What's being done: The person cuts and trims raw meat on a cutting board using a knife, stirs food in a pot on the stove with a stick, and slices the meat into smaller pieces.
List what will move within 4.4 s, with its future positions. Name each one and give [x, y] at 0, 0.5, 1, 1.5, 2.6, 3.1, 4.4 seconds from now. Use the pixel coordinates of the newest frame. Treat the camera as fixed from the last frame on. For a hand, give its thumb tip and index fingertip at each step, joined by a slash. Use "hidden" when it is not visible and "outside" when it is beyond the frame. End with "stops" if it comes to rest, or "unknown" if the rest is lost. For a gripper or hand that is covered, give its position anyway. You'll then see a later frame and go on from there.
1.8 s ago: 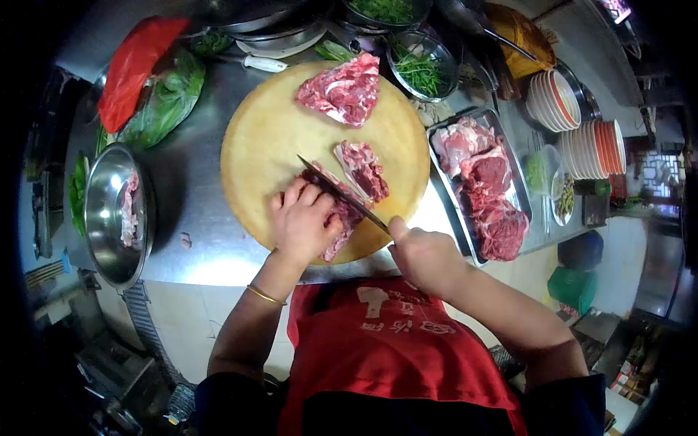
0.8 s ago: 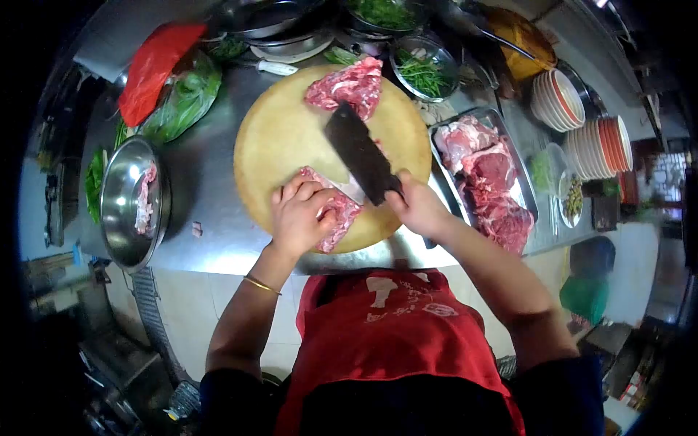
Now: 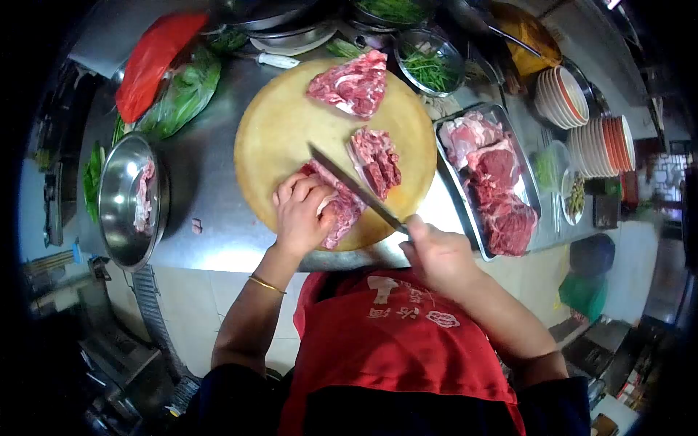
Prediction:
dark steel cleaver: [361, 191] [323, 177] [337, 181] [356, 191] [327, 182] [310, 173] [411, 213]
slab of raw meat with white fat: [335, 203] [334, 203] [335, 201] [332, 206] [327, 207] [324, 207] [310, 215]
left hand: [327, 209]/[330, 193] [323, 205]/[324, 191] [327, 202]/[329, 190] [327, 204]/[332, 191] [317, 204]/[311, 182] [319, 203]/[309, 182] [297, 213]/[276, 190]
right hand: [405, 246]/[410, 226] [370, 228]/[376, 211] [387, 233]/[392, 214] [396, 231]/[403, 214] [381, 227]/[377, 208] [349, 212]/[357, 195] [441, 277]/[449, 257]

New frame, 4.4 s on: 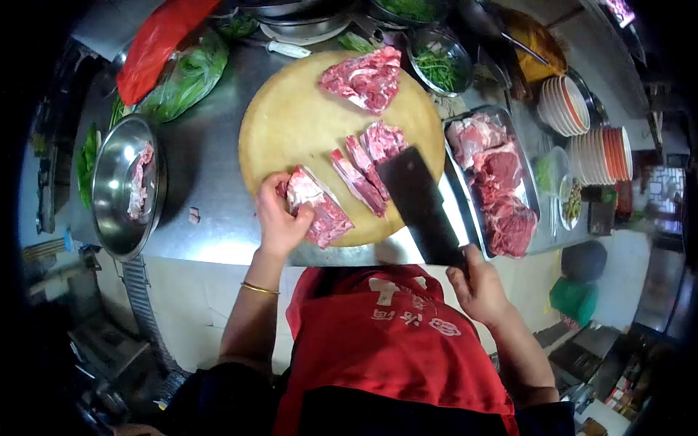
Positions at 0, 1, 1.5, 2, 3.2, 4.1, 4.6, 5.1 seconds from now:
dark steel cleaver: [421, 209] [391, 204] [390, 228] [349, 203] [333, 198] [311, 167] [348, 126] [333, 188]
slab of raw meat with white fat: [317, 207] [332, 192] [320, 208] [322, 211] [326, 207] [324, 208] [319, 208] [326, 208]
left hand: [303, 205]/[283, 179] [349, 212]/[353, 205] [304, 188]/[295, 161] [310, 201]/[296, 181] [314, 199]/[303, 180] [314, 196]/[301, 181] [307, 198]/[287, 187] [308, 201]/[299, 191]
right hand: [450, 273]/[458, 254] [424, 261]/[431, 246] [436, 284]/[437, 261] [403, 266]/[401, 240] [386, 256]/[387, 240] [361, 202]/[362, 182] [398, 216]/[410, 180] [372, 230]/[378, 206]

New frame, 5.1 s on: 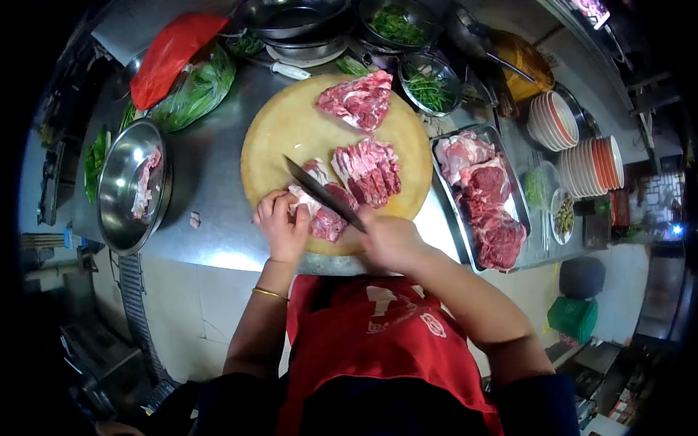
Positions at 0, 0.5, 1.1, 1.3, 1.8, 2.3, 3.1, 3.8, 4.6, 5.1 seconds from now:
dark steel cleaver: [325, 196] [329, 213] [322, 209] [298, 191] [311, 196] [332, 216] [360, 186] [375, 209] [349, 208] [336, 210]
left hand: [302, 208]/[294, 199] [306, 211]/[289, 198] [306, 207]/[291, 197] [306, 209]/[293, 198] [305, 210]/[290, 203] [307, 209]/[293, 193] [299, 209]/[286, 202] [310, 207]/[296, 194] [317, 220]/[323, 206] [315, 219]/[313, 209]
right hand: [360, 235]/[366, 214] [376, 264]/[380, 248] [376, 254]/[377, 240] [346, 237]/[351, 222] [362, 237]/[359, 219] [370, 250]/[370, 238] [389, 227]/[395, 208] [411, 247]/[420, 231] [397, 254]/[387, 221] [387, 262]/[385, 242]

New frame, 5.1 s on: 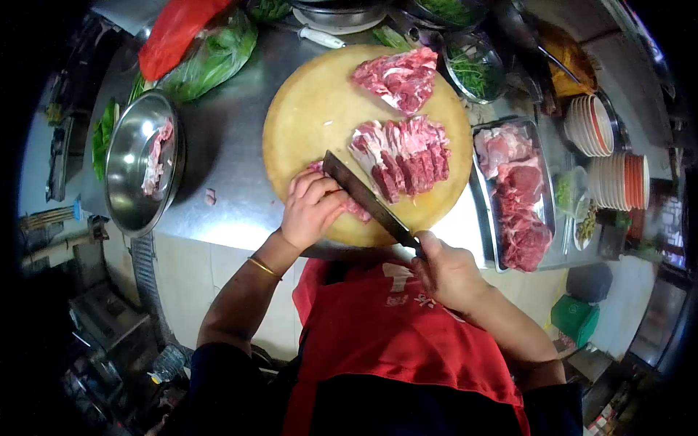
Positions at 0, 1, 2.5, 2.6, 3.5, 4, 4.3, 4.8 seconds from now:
dark steel cleaver: [370, 202] [362, 182] [343, 166] [370, 165] [388, 194] [392, 189] [380, 203] [361, 191]
slab of raw meat with white fat: [341, 196] [338, 183] [333, 192] [340, 188] [284, 189] [320, 175] stops
left hand: [344, 207]/[344, 197] [346, 203]/[350, 193] [334, 201]/[341, 188] [336, 195]/[342, 183] [284, 192]/[294, 171] [320, 216]/[329, 184] [296, 153]/[294, 146] [326, 200]/[327, 194]
right hand: [419, 263]/[421, 242] [409, 240]/[410, 216] [381, 215]/[389, 196] [401, 215]/[409, 195] [421, 248]/[430, 234] [416, 248]/[427, 236] [413, 265]/[420, 249] [406, 248]/[413, 230]

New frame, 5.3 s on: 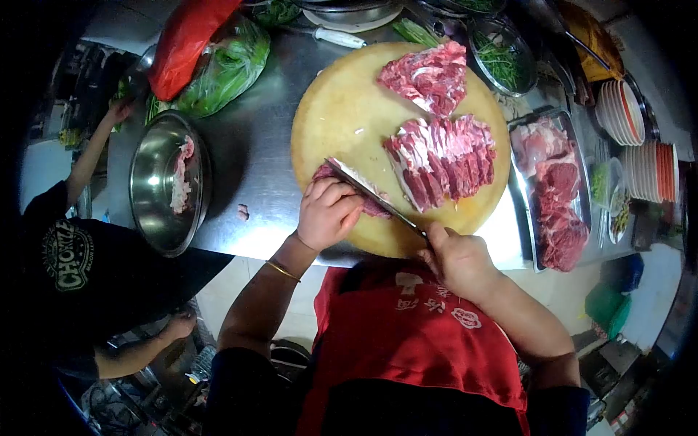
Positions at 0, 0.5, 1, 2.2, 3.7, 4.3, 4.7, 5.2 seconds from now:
dark steel cleaver: [377, 199] [376, 207] [362, 195] [406, 181] [330, 151] [347, 186] [374, 184] [347, 191]
slab of raw meat with white fat: [352, 189] [350, 186] [346, 183] [348, 176] [336, 184] [331, 194] [331, 195] [332, 187]
left hand: [359, 207]/[359, 202] [355, 207]/[357, 202] [355, 206]/[359, 199] [357, 186]/[347, 164] [343, 185]/[339, 182] [338, 196]/[331, 186] [336, 194]/[332, 187] [336, 193]/[327, 185]
right hand: [426, 252]/[434, 233] [422, 256]/[433, 240] [409, 242]/[418, 222] [436, 255]/[448, 227] [375, 214]/[382, 200] [389, 246]/[397, 230] [413, 240]/[420, 222] [401, 254]/[404, 237]

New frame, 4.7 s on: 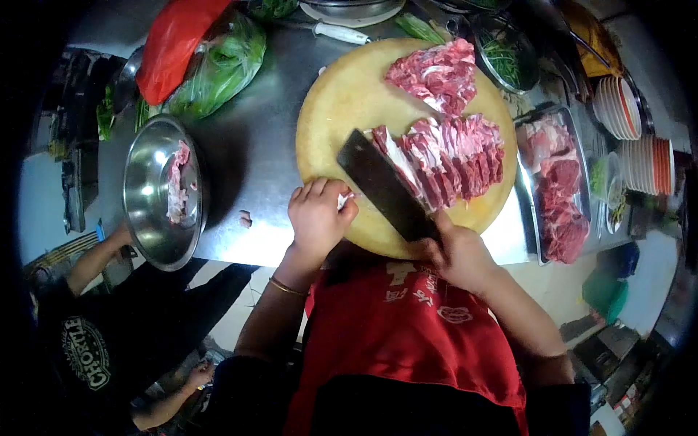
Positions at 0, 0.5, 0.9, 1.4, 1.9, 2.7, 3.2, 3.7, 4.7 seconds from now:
dark steel cleaver: [387, 187] [361, 196] [320, 157] [359, 197] [409, 233] [369, 231] [372, 222] [494, 205] [497, 191]
slab of raw meat with white fat: [341, 199] [343, 191] [344, 193] [330, 205] [323, 203] [324, 219] hidden hidden hidden
handful of diced raw meat: [374, 179] [374, 179] [374, 179] [374, 179] [374, 179] [374, 179] [374, 179] [380, 186] [146, 227]
left hand: [347, 198]/[343, 191] [347, 197]/[337, 190] [343, 199]/[337, 189] [330, 214]/[321, 200] [325, 206]/[321, 195] [330, 210]/[324, 206] [334, 223]/[330, 218] [396, 183]/[379, 166] [126, 212]/[134, 216]
right hand: [429, 243]/[435, 225] [419, 258]/[422, 242] [370, 211]/[375, 187] [414, 271]/[419, 247] [454, 292]/[456, 271] [419, 285]/[420, 262] [417, 271]/[423, 251] [487, 267]/[491, 258] [500, 253]/[513, 231]

